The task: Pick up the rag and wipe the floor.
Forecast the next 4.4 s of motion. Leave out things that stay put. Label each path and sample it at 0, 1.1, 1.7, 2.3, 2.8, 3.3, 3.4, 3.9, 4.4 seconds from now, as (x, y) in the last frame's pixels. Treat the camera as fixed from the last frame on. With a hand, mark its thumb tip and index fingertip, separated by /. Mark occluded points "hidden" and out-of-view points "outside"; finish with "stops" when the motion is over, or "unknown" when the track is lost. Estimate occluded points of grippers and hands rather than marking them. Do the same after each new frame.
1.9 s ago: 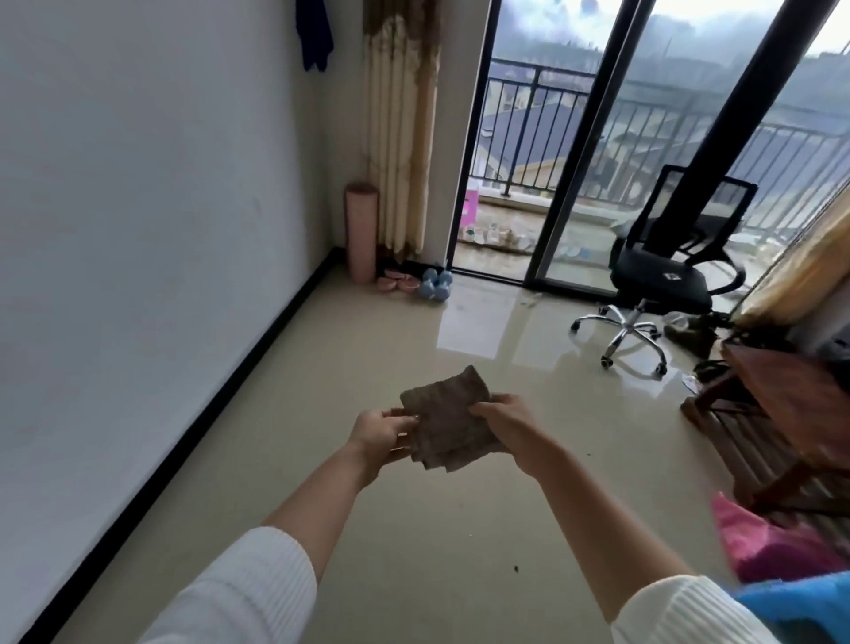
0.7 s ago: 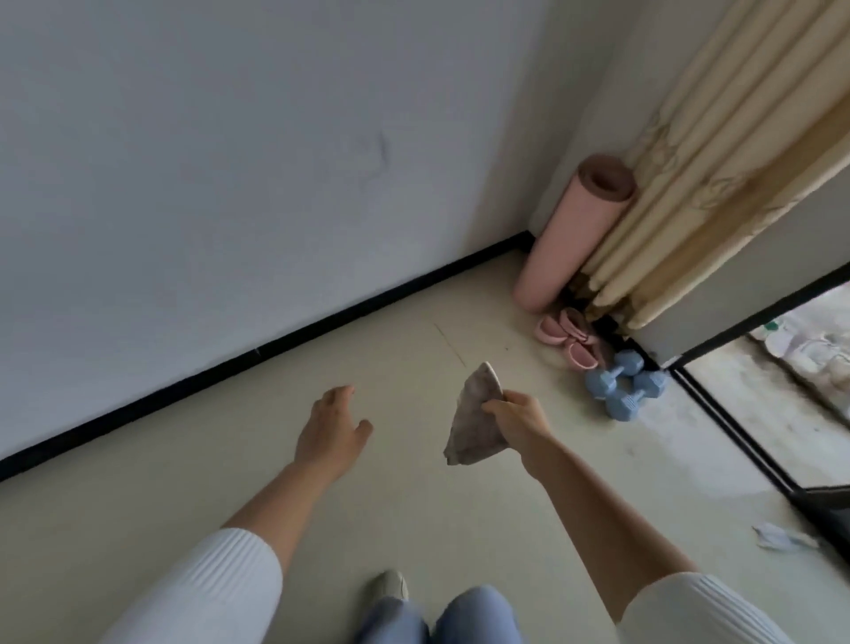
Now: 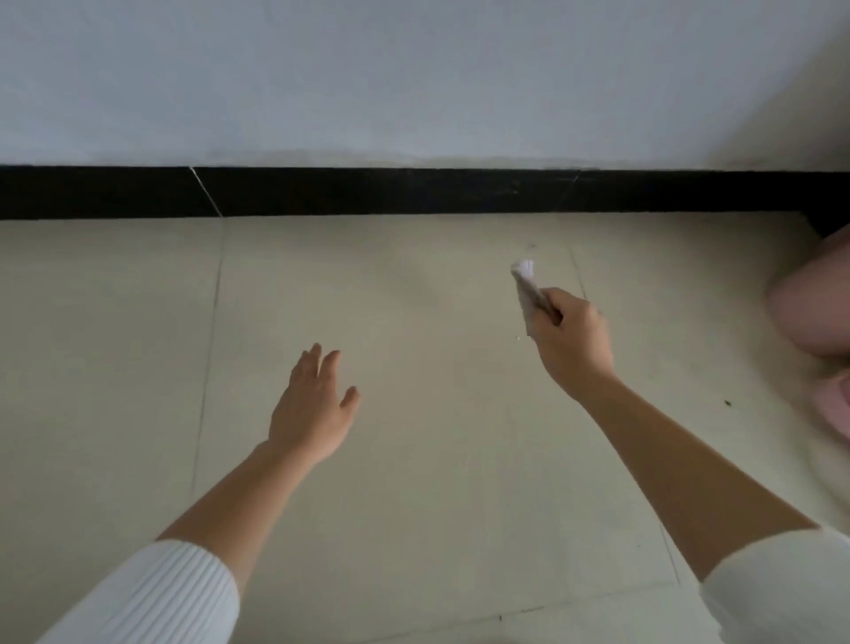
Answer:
gray folded rag: (531, 295) (465, 247) (482, 452) (455, 281) (425, 476) (449, 294) (420, 303) (394, 433) (383, 284)
left hand: (352, 379)/(333, 343) (367, 377)/(316, 341) (364, 380)/(318, 345) (363, 378)/(320, 351) (342, 395)/(318, 355) (301, 408)/(270, 369) (302, 408)/(271, 369) (304, 411)/(272, 369) (298, 414)/(264, 369)
right hand: (541, 308)/(537, 327) (442, 253)/(455, 229) (459, 481)/(457, 437) (433, 291)/(437, 262) (423, 515)/(396, 479) (421, 299)/(431, 272) (394, 315)/(401, 285) (395, 459)/(375, 436) (354, 299)/(357, 273)

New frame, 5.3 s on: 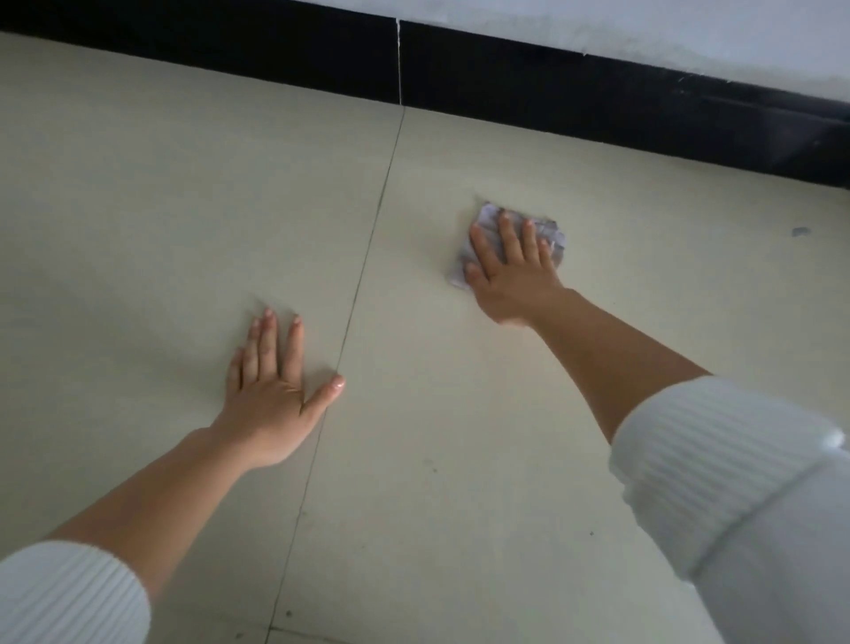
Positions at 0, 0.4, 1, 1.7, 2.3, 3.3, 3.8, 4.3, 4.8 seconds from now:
gray folded rag: (510, 250) (441, 391) (499, 430) outside (534, 456) (401, 484) outside outside (374, 591)
left hand: (343, 374)/(290, 313) (343, 375)/(299, 315) (317, 403)/(303, 331) (295, 434)/(279, 370) (290, 450)/(274, 382) (234, 511)/(232, 420) (242, 528)/(238, 450) (239, 530)/(235, 454) (198, 576)/(195, 489)
right hand: (469, 261)/(476, 223) (402, 407)/(404, 355) (454, 422)/(481, 380) outside/(530, 605) (487, 445)/(515, 401) (344, 495)/(368, 436) outside/(525, 613) outside (322, 598)/(358, 532)

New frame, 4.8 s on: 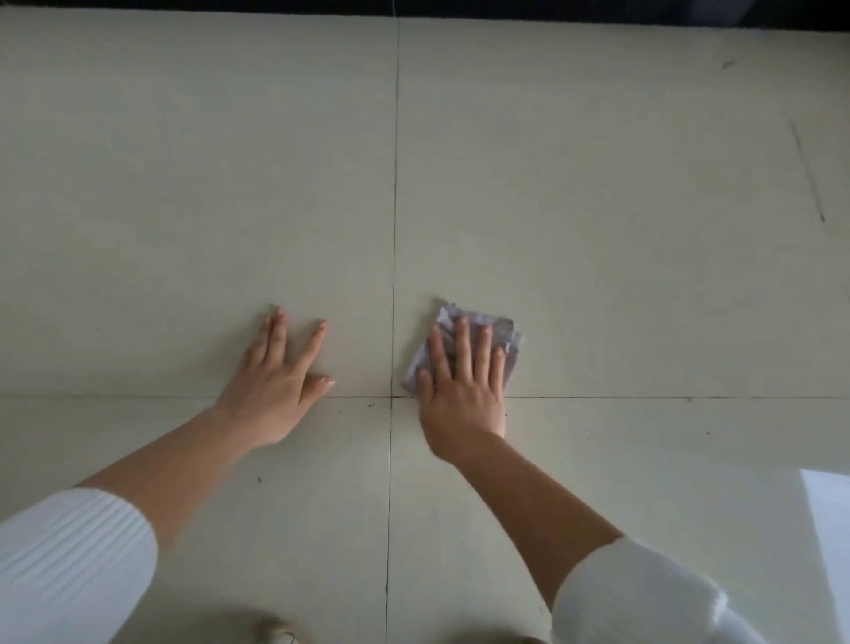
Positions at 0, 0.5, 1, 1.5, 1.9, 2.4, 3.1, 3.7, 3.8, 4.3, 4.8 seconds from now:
gray folded rag: (464, 355) (513, 311) (357, 284) (446, 220) (343, 184) (380, 197) (199, 220) (83, 291) (90, 303) (240, 349) (219, 270)
left hand: (328, 373)/(310, 314) (324, 374)/(321, 317) (280, 337)/(240, 280) (191, 317)/(130, 273) (159, 307)/(131, 272) (166, 311)/(128, 272) (166, 314)/(129, 275) (25, 326)/outside (25, 328)/outside (26, 328)/outside (40, 344)/outside
right hand: (427, 364)/(442, 321) (476, 323)/(485, 281) (314, 302)/(316, 261) (409, 226)/(431, 191) (305, 193)/(319, 162) (350, 210)/(365, 175) (171, 239)/(170, 205) (37, 313)/(47, 272) (57, 324)/(60, 283) (205, 354)/(239, 313) (174, 277)/(195, 240)

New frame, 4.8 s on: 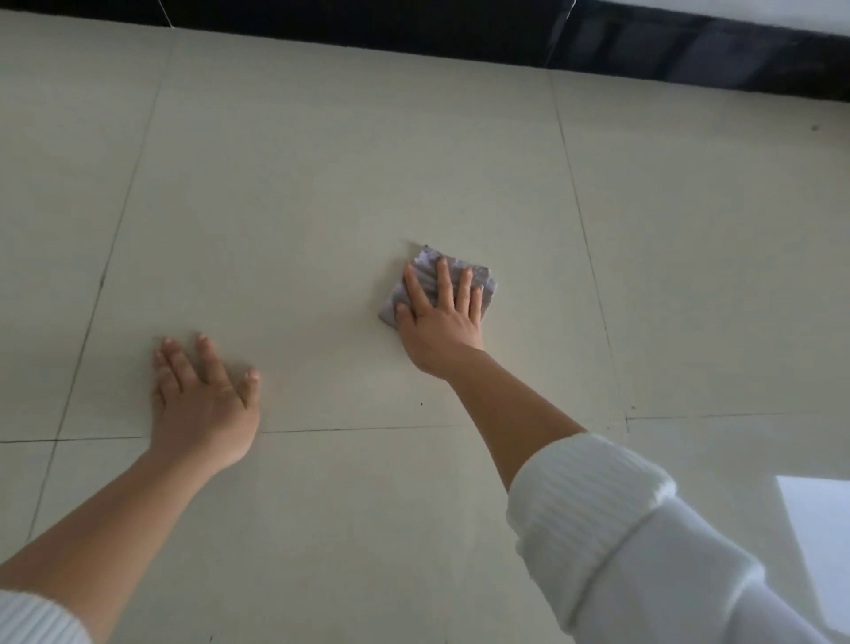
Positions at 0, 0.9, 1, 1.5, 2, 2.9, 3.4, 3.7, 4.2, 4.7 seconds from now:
gray folded rag: (440, 293) (492, 413) (534, 402) (519, 457) (632, 399) (514, 339) (490, 300) (363, 280) (452, 224) (275, 205)
left hand: (250, 373)/(196, 339) (332, 411)/(298, 362) (330, 409)/(297, 361) (334, 411)/(297, 362) (328, 416)/(297, 360) (348, 434)/(293, 359) (223, 353)/(173, 304) (213, 347)/(175, 301) (189, 286)/(144, 238) (170, 271)/(147, 236)
right hand: (400, 300)/(408, 264) (459, 438)/(457, 384) (500, 420)/(504, 368) (476, 460)/(504, 421) (592, 382)/(624, 362) (477, 345)/(491, 305) (454, 306)/(469, 272) (324, 292)/(335, 254) (416, 225)/(441, 199) (245, 216)/(251, 192)

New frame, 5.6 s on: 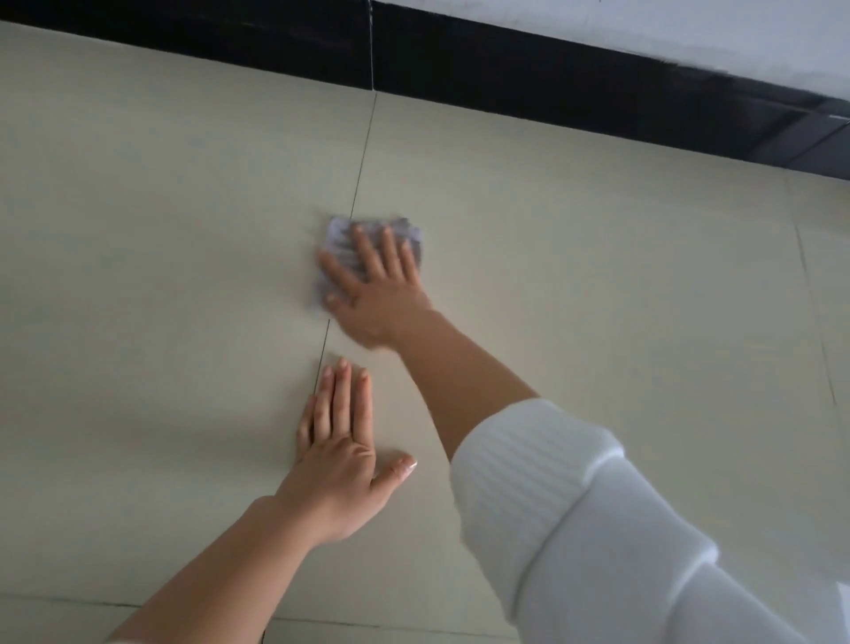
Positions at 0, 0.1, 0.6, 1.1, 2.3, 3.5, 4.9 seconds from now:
gray folded rag: (372, 263) (375, 287) (542, 472) (556, 405) (409, 565) (458, 524) (382, 325)
left hand: (410, 452)/(349, 363) (413, 450)/(350, 362) (416, 454)/(362, 368) (412, 449)/(361, 367) (304, 584)/(302, 484) (225, 551)/(212, 443) (117, 354)/(94, 305)
right hand: (328, 291)/(324, 247) (347, 311)/(333, 269) (495, 481)/(509, 421) (507, 411)/(526, 365) (361, 617)/(350, 548) (404, 518)/(445, 462) (335, 337)/(368, 288)

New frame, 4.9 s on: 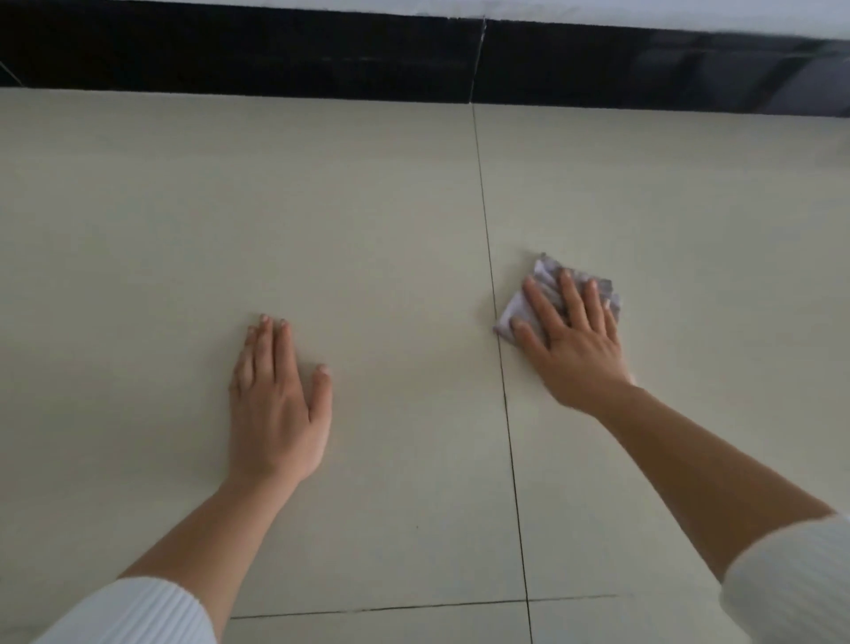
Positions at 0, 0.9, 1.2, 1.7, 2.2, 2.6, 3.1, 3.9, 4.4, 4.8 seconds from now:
gray folded rag: (559, 305) (510, 208) (346, 217) (511, 246) (465, 479) (637, 512) (625, 511) (623, 576) (318, 590) (504, 433)
left hand: (318, 369)/(278, 329) (321, 361)/(278, 325) (323, 363)/(279, 324) (324, 363)/(281, 323) (324, 369)/(280, 325) (323, 370)/(280, 325) (324, 443)/(288, 381) (292, 577)/(268, 494) (128, 638)/(113, 556) (115, 635)/(103, 543)
right hand: (517, 323)/(531, 275) (466, 207)/(489, 181) (307, 237)/(307, 200) (471, 259)/(488, 220) (429, 511)/(425, 446) (584, 505)/(612, 457) (570, 511)/(597, 457) (564, 577)/(595, 511) outside/(274, 554) (448, 431)/(478, 382)

